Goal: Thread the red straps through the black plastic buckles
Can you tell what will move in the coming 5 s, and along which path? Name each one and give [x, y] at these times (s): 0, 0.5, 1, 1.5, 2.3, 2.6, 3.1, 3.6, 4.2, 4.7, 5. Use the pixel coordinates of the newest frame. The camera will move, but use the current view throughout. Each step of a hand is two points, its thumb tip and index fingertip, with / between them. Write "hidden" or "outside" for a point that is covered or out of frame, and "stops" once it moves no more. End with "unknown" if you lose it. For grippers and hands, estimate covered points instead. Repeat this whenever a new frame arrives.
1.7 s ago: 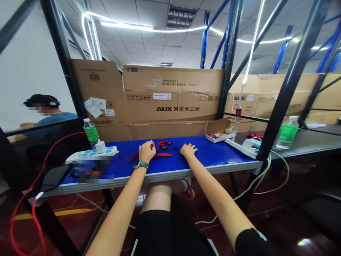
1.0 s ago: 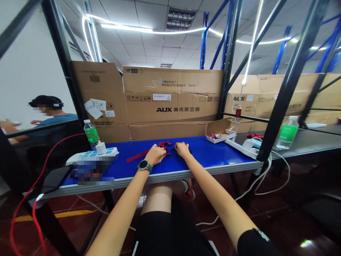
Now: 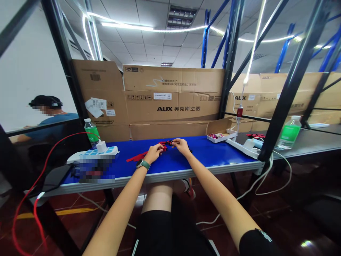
black plastic buckle: [170, 143] [166, 145] [165, 146] [165, 150] [168, 148] [166, 145] [164, 145] [166, 144] [166, 146] [166, 148] hidden
left hand: [162, 150]/[164, 149] [162, 150]/[164, 150] [162, 150]/[165, 148] [167, 155]/[166, 151] [167, 155]/[167, 154] [162, 152]/[166, 151] [162, 147]/[163, 146] [162, 148]/[165, 147] [161, 148]/[165, 148] [163, 149]/[165, 149] [162, 151]/[164, 150]
right hand: [171, 143]/[171, 142] [166, 149]/[168, 149] [166, 150]/[166, 149] [165, 152]/[167, 153] [173, 144]/[173, 144] [170, 146]/[168, 145] [166, 148]/[164, 149] [165, 148]/[166, 150] [167, 146]/[169, 146] [165, 146]/[164, 143] [162, 147]/[162, 144]

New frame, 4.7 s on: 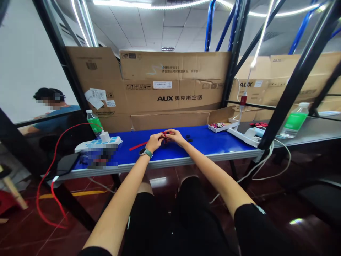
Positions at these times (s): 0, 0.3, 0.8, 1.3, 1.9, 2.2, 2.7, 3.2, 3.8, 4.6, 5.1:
red strap: [164, 136] [163, 138] [160, 139] [159, 141] [162, 141] [161, 140] [161, 140] [160, 139] [162, 138] [163, 141] [164, 142]

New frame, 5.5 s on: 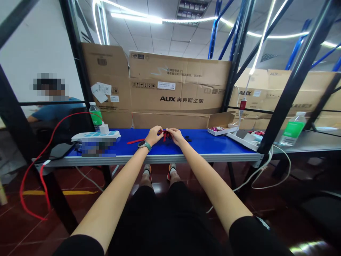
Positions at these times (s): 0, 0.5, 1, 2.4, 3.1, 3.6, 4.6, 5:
red strap: [165, 135] [165, 134] [165, 128] [161, 128] [161, 133] [163, 135] [164, 130] [164, 130]
red strap: [136, 142] [136, 142] [136, 142] [136, 142] [136, 142] [136, 142] [160, 140] [163, 139]
black plastic buckle: [167, 134] [166, 134] hidden [160, 125] [162, 130] [163, 132] [165, 129] [165, 129]
left hand: [164, 133]/[163, 133] [164, 134]/[165, 133] [163, 134]/[164, 132] [160, 128]/[157, 133] [158, 134]/[156, 137] [160, 134]/[159, 137] [161, 138]/[162, 139] [157, 137]/[158, 135]
right hand: [166, 129]/[169, 131] [166, 128]/[166, 132] [167, 133]/[164, 133] [161, 132]/[161, 130] [163, 133]/[163, 133] [165, 137]/[166, 135] [177, 132]/[179, 131] [187, 135]/[188, 134]

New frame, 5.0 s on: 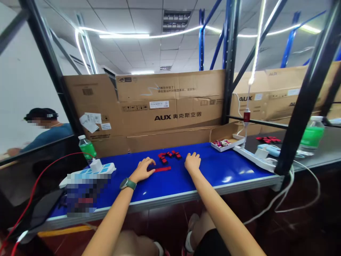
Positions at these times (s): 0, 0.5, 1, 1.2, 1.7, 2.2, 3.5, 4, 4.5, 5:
red strap: [162, 169] [174, 172] [160, 166] [155, 163] [175, 170] [174, 171] [157, 166] [156, 167] [156, 168] [157, 166]
black plastic buckle: hidden [174, 153] [151, 154] [149, 154] [157, 157] [158, 156] [159, 155] [159, 155] [160, 157] [160, 154]
left hand: [155, 169]/[156, 165] [169, 167]/[166, 164] [153, 154]/[153, 154] [151, 156]/[152, 153] [157, 159]/[158, 157] [159, 158]/[159, 157] [159, 156]/[159, 155] stops
right hand: [189, 159]/[190, 156] [176, 155]/[175, 153] [161, 171]/[163, 165] [160, 166]/[158, 165] [163, 155]/[163, 159] [162, 157]/[161, 157] [163, 158]/[159, 157] [162, 157]/[158, 153] [162, 156]/[160, 150] [160, 153]/[160, 149]

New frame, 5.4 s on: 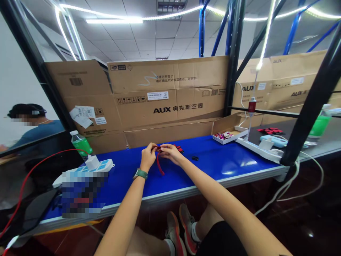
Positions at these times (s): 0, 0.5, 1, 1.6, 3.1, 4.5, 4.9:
red strap: [158, 161] [158, 149] [160, 150] [162, 149] hidden hidden hidden
red strap: hidden hidden [162, 165] [166, 160] [162, 155] [165, 157] [165, 156]
black plastic buckle: [195, 158] [195, 158] [195, 158] hidden [168, 150] [170, 151] [171, 149]
left hand: [156, 148]/[158, 147] [153, 147]/[155, 148] [158, 150]/[159, 153] [161, 161]/[165, 159] [165, 156]/[166, 154] [168, 162]/[168, 153] [163, 159]/[164, 159]
right hand: [161, 149]/[161, 146] [161, 149]/[160, 151] [160, 157]/[159, 153] [190, 156]/[188, 152] [171, 152]/[167, 149] [171, 153]/[170, 149] [174, 152]/[173, 150]

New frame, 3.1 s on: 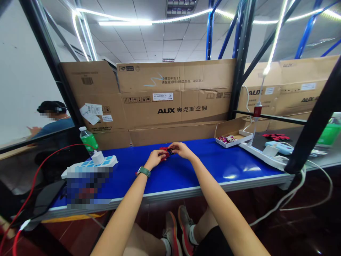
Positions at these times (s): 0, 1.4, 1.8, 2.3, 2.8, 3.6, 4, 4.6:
black plastic buckle: [170, 151] [172, 152] [173, 150] [169, 150] [166, 149] [165, 150] [163, 150] [166, 151]
left hand: [167, 156]/[168, 155] [170, 163]/[169, 154] [164, 159]/[166, 159] [161, 153]/[160, 154] [163, 151]/[163, 151] [164, 151]/[165, 151] stops
right hand: [173, 153]/[169, 149] [173, 154]/[172, 150] [176, 153]/[175, 150] [172, 150]/[167, 148] [167, 152]/[165, 152] [167, 151]/[167, 152] [166, 149]/[166, 150] [171, 142]/[171, 145]

